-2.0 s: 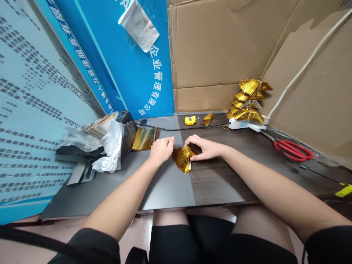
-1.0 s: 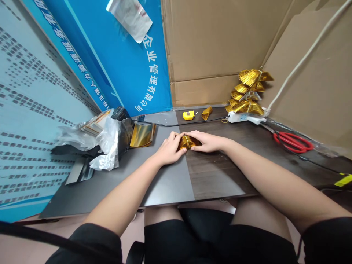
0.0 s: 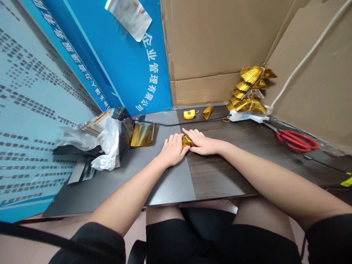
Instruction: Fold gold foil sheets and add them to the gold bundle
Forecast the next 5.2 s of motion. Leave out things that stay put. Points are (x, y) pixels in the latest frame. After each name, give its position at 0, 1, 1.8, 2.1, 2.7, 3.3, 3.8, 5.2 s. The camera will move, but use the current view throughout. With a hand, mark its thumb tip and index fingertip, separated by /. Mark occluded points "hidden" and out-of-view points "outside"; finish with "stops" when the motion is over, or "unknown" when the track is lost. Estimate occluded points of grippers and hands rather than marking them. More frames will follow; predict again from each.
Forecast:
left hand: (189, 146)/(185, 136) (188, 147)/(182, 131) (186, 150)/(181, 132) (185, 148)/(182, 140) (187, 148)/(183, 141) (185, 146)/(182, 141) (189, 152)/(183, 134) (187, 136)/(185, 141)
right hand: (188, 147)/(180, 129) (187, 157)/(185, 129) (187, 151)/(184, 138) (188, 150)/(186, 139) (188, 149)/(186, 139) (189, 145)/(188, 139) (193, 152)/(185, 134) (193, 137)/(190, 133)

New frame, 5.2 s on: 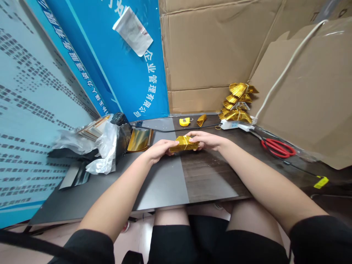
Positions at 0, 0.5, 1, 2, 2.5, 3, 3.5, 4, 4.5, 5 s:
banded bundle of folded gold foil: (184, 144) (184, 147) (184, 144) (182, 138) (170, 123) (170, 123) (168, 123) (161, 125) (159, 126) (163, 124)
left hand: (182, 141)/(180, 147) (179, 141)/(179, 147) (181, 144)/(179, 147) (166, 135)/(166, 129) (169, 140)/(168, 135) (172, 143)/(171, 139) (173, 144)/(172, 141) stops
right hand: (188, 142)/(185, 140) (187, 141)/(184, 141) (187, 143)/(183, 139) (185, 142)/(182, 127) (173, 121)/(176, 112) (195, 122)/(198, 117) (167, 127)/(168, 118) (157, 128)/(160, 118) (155, 123)/(159, 119) (163, 127)/(160, 118)

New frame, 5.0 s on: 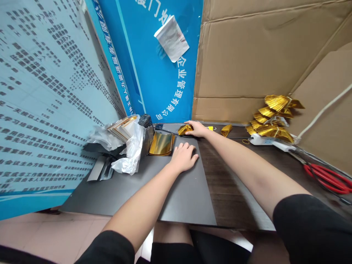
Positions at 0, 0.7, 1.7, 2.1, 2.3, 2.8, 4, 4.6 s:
banded bundle of folded gold foil: (186, 130) (219, 147) (233, 148) stops
gold foil sheet with white back: hidden (165, 138) (207, 150) (214, 153) (217, 160) (219, 174) (206, 170) (205, 169)
left hand: (198, 155)/(195, 151) (171, 147)/(170, 142) (203, 141)/(195, 145) (197, 151)/(201, 144) (193, 157)/(207, 156) (209, 178)/(211, 182) (195, 161)/(195, 161) (192, 160)/(192, 156)
right hand: (185, 133)/(183, 122) (216, 152)/(217, 137) (229, 145)/(216, 131) (226, 148)/(226, 150) (223, 150)/(225, 153) (215, 164)/(212, 160) (211, 171)/(206, 171) (211, 170)/(206, 171)

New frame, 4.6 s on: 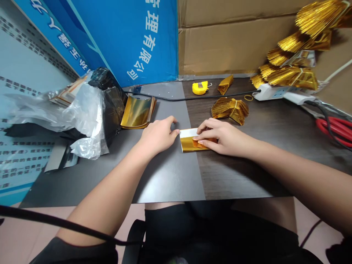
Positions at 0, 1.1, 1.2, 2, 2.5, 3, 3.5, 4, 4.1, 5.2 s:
gold foil sheet with white back: (194, 140) (193, 139) (193, 139) (194, 140) (197, 145) (202, 152) stops
left hand: (177, 130)/(178, 125) (177, 130)/(176, 125) (177, 129)/(176, 125) (184, 133)/(187, 126) (186, 143)/(191, 146) (194, 150)/(203, 151) (197, 153)/(203, 150) stops
right hand: (200, 141)/(195, 142) (199, 140)/(195, 142) (199, 140)/(194, 142) (199, 141)/(196, 143) (199, 141)/(195, 139) (199, 142)/(200, 139) (200, 142)/(203, 143) stops

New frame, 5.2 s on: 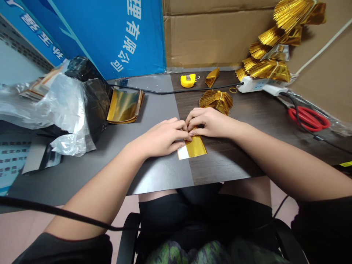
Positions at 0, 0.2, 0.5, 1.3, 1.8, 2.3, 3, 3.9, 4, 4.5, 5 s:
gold foil sheet with white back: (191, 145) (194, 145) (193, 145) (191, 140) (190, 143) (193, 140) (194, 151) (197, 165) (197, 166) (196, 166) (200, 160)
left hand: (184, 143)/(191, 142) (190, 145)/(189, 145) (193, 147)/(187, 145) (192, 145)/(187, 145) (192, 146)/(185, 146) (191, 146)/(185, 145) (195, 159)/(190, 156) (198, 186)/(197, 172) (202, 193)/(198, 173) (200, 192)/(194, 168) (194, 178)/(190, 172)
right hand: (188, 133)/(190, 134) (188, 133)/(190, 135) (189, 132)/(188, 134) (214, 164)/(198, 150) (196, 145)/(187, 129) (194, 129)/(188, 116) (209, 181)/(199, 155) (204, 187)/(197, 166) (205, 188)/(196, 165) (208, 188)/(200, 176) (202, 163)/(196, 150)

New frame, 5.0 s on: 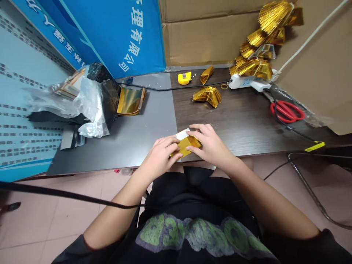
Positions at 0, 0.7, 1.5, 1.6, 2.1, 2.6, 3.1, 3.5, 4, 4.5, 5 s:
gold foil sheet with white back: (186, 143) (184, 144) (182, 142) (182, 142) (182, 144) (179, 143) (180, 139) stops
left hand: (181, 155)/(179, 152) (175, 149)/(173, 151) (166, 150)/(173, 150) (166, 150)/(174, 150) (171, 166)/(176, 152) (174, 167)/(177, 151) (181, 168)/(185, 151) (179, 166)/(184, 150) stops
right hand: (188, 146)/(184, 136) (188, 147)/(188, 137) (198, 148)/(193, 149) (199, 149)/(193, 149) (192, 162)/(188, 147) (183, 164)/(180, 148) (189, 152)/(184, 141) (189, 152)/(183, 140) (188, 154)/(182, 141) stops

